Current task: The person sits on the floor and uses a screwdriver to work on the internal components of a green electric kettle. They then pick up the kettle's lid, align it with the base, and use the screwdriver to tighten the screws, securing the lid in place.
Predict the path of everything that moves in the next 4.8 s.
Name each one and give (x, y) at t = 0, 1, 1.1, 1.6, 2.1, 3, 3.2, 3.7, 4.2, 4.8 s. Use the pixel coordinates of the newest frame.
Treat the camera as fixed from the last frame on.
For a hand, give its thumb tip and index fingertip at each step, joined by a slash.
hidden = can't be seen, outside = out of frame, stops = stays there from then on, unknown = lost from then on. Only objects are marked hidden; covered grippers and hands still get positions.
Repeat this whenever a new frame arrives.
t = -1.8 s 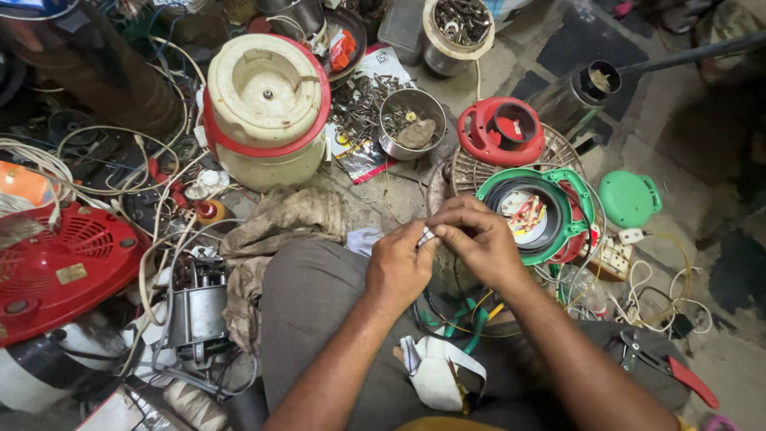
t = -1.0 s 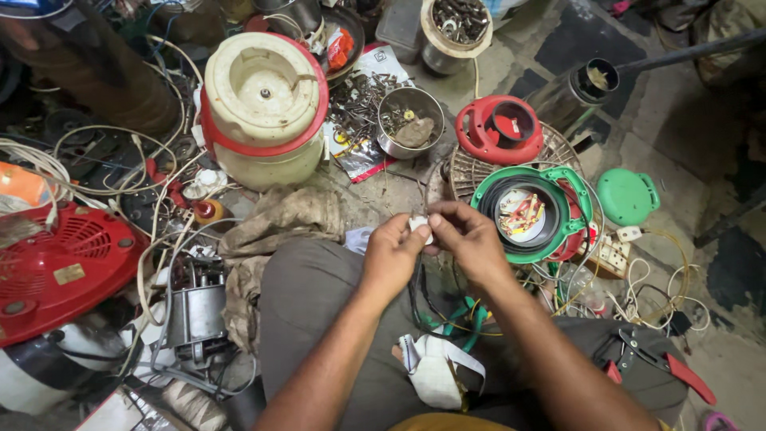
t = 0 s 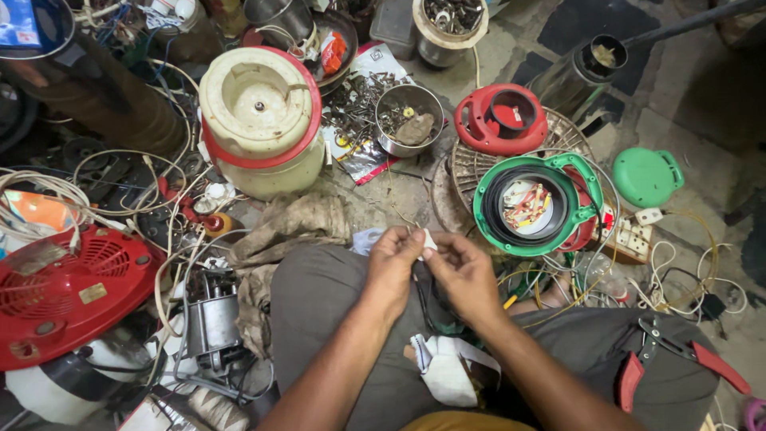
white two-pin plug: (427, 241) (450, 238) (450, 237) (439, 234) (438, 235) (448, 238) (447, 238) (444, 240) (433, 228) (420, 219)
left hand: (419, 230)/(419, 232) (384, 199)/(381, 198) (383, 196)/(382, 197) (400, 208)/(401, 205) (433, 234)/(433, 227) (383, 208)/(385, 210) (390, 211)/(390, 212) (402, 213)/(400, 212) (423, 225)/(427, 221) (403, 218)/(413, 215)
right hand: (427, 255)/(427, 242) (455, 243)/(453, 236) (455, 242)/(455, 234) (444, 238)/(442, 232) (436, 239)/(434, 230) (453, 244)/(450, 236) (452, 244)/(450, 237) (449, 245)/(444, 238) (444, 235)/(438, 223) (431, 227)/(427, 216)

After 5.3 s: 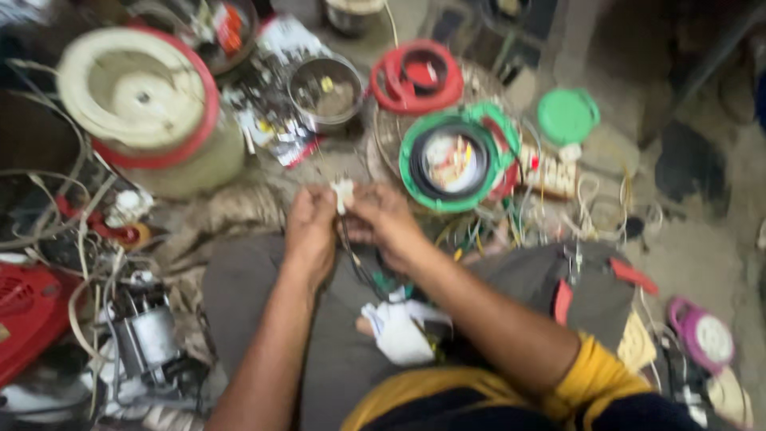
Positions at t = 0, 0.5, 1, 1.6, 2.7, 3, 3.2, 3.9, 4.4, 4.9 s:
white two-pin plug: (342, 194) (327, 195) (339, 187) (345, 187) (352, 187) stops
yellow tester screwdriver: (432, 344) (432, 344) (447, 320) (375, 208) (376, 204) (371, 200) (377, 209) (372, 203) stops
left hand: (327, 195)/(331, 196) (314, 187)/(318, 187) (322, 177)/(332, 179) (328, 175)/(335, 179) (341, 176)/(343, 180) stops
right hand: (353, 202)/(355, 196) (451, 334)/(446, 328) (433, 280)/(428, 288) (372, 219)/(368, 193) (372, 210)/(378, 206) (372, 209)/(378, 208) (371, 211)/(377, 205) (378, 207)/(372, 216) (378, 218)/(381, 202) (375, 208)/(378, 207)

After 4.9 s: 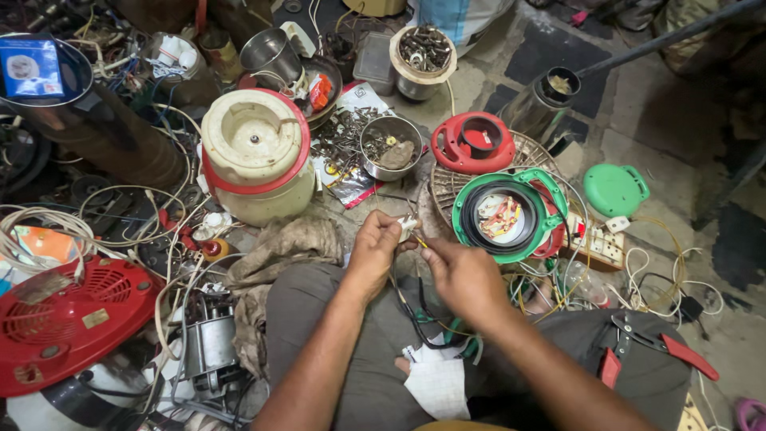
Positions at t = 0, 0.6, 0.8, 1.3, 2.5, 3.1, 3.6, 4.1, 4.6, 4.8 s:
white two-pin plug: (407, 227) (408, 228) (410, 227) (496, 277) (647, 250) (617, 249) (608, 246) (606, 236) stops
yellow tester screwdriver: (424, 244) (424, 245) (448, 276) (519, 301) (662, 252) (623, 245) (614, 240) (626, 232) (541, 263) (537, 251)
left hand: (398, 223)/(399, 224) (400, 224)/(399, 226) (402, 225)/(402, 224) (498, 275)/(489, 257) (312, 276)/(310, 266) (292, 289)/(291, 288) (326, 287)/(321, 281) (351, 274)/(351, 263) (436, 185)/(437, 187) (439, 189)/(443, 187)
right hand: (427, 249)/(428, 249) (426, 254)/(427, 252) (437, 246)/(418, 257) (494, 294)/(498, 267) (648, 256)/(657, 243) (628, 257)/(618, 245) (619, 258)/(613, 244) (627, 242)/(624, 228) (524, 269)/(524, 259) (533, 256)/(544, 233)

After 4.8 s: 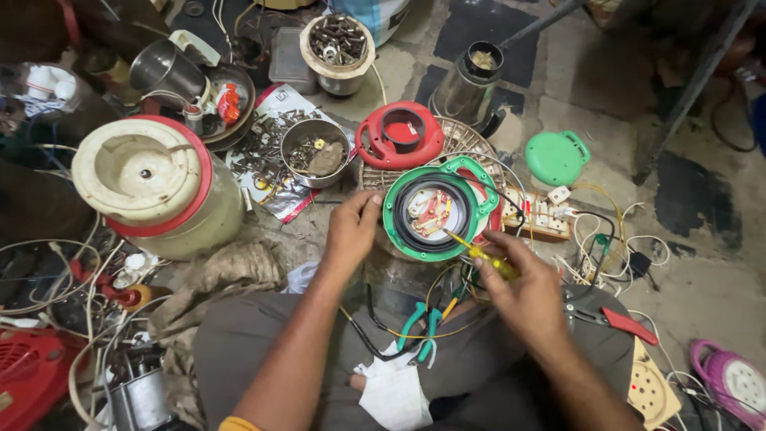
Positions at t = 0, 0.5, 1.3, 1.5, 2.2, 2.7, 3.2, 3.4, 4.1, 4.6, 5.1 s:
yellow tester screwdriver: (485, 256) (454, 232) (449, 241) (453, 238) (437, 240) (504, 233) (500, 241) (490, 229) (476, 238) (486, 233) (487, 239)
green round housing with black coil and wiring: (432, 213) (430, 209) (430, 209) (432, 210) (431, 210) (432, 211) (430, 214) (437, 214) (421, 226) (424, 230) (423, 238)
left hand: (377, 198)/(382, 194) (382, 211)/(382, 201) (383, 213)/(385, 203) (383, 213)/(385, 204) (384, 214)/(385, 206) (383, 214)/(382, 205) (378, 196)/(380, 194) (391, 192)/(391, 194) (376, 203)/(396, 202) (372, 214)/(397, 207) (375, 222)/(399, 215)
right hand: (481, 263)/(489, 235) (447, 233)/(455, 221) (445, 246)/(455, 236) (448, 243)/(458, 233) (436, 251)/(446, 237) (510, 249)/(514, 230) (480, 241)/(494, 230) (467, 229)/(476, 219) (458, 239)/(468, 225) (466, 237)/(470, 218) (466, 242)/(472, 226)

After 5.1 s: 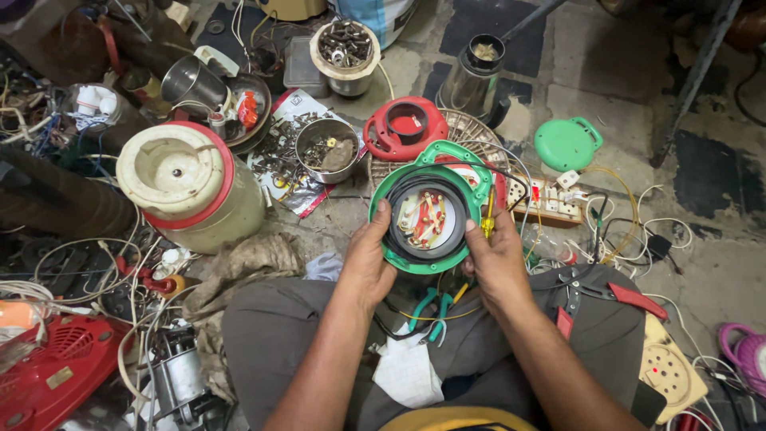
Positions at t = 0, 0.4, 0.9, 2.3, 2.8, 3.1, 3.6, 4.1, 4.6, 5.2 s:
white two-pin plug: (576, 195) (576, 195) (576, 195) (578, 231) (598, 226) stops
yellow tester screwdriver: (488, 218) (486, 219) (506, 221) (595, 221) (697, 219) (554, 239) (559, 236) (572, 210) (514, 253) (505, 268)
green round housing with black coil and wiring: (426, 218) (423, 220) (433, 207) (395, 200) (423, 201) (439, 202) (489, 203) (439, 223) (427, 229) (428, 237)
left hand: (380, 204)/(404, 198) (378, 209)/(399, 206) (390, 192)/(411, 192) (389, 192)/(390, 191) unknown
right hand: (468, 221)/(474, 207) (465, 223)/(476, 208) (490, 218)/(493, 206) (582, 237)/(591, 219) (667, 211)/(670, 195) (537, 233)/(543, 207) (535, 229)/(524, 224) (535, 202)/(535, 189) (491, 246)/(497, 250) (487, 259)/(476, 245)

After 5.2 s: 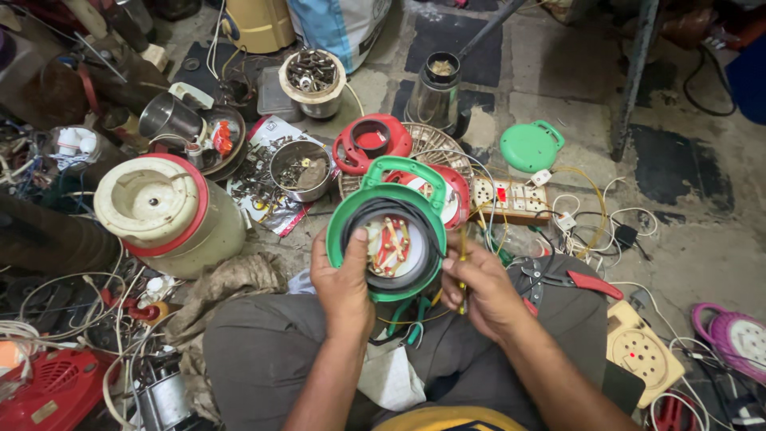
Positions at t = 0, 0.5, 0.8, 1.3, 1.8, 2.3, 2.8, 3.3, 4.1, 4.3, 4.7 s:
yellow tester screwdriver: (463, 266) (465, 260) (481, 272) (486, 250) (463, 250) (445, 248) (452, 237) (447, 244) (452, 237) stops
green round housing with black coil and wiring: (388, 242) (408, 237) (421, 241) (424, 240) (406, 223) (389, 215) (393, 202) (396, 201) stops
left hand: (360, 232)/(347, 219) (366, 253)/(367, 230) (386, 267)/(376, 238) (396, 255)/(386, 242) (386, 257)/(369, 226) (373, 239)/(361, 220) (367, 239)/(358, 202) (379, 234)/(366, 205) (377, 235)/(374, 210) (370, 230)/(370, 206) (372, 235)/(355, 222)
right hand: (445, 259)/(436, 246) (453, 247)/(445, 244) (468, 256)/(458, 250) (466, 245)/(456, 247) (451, 239)/(442, 233) (432, 240)/(423, 228) (437, 221)/(431, 219) (431, 217)/(431, 212) (436, 219)/(436, 208) (432, 220)/(434, 208) (432, 218)/(439, 203)

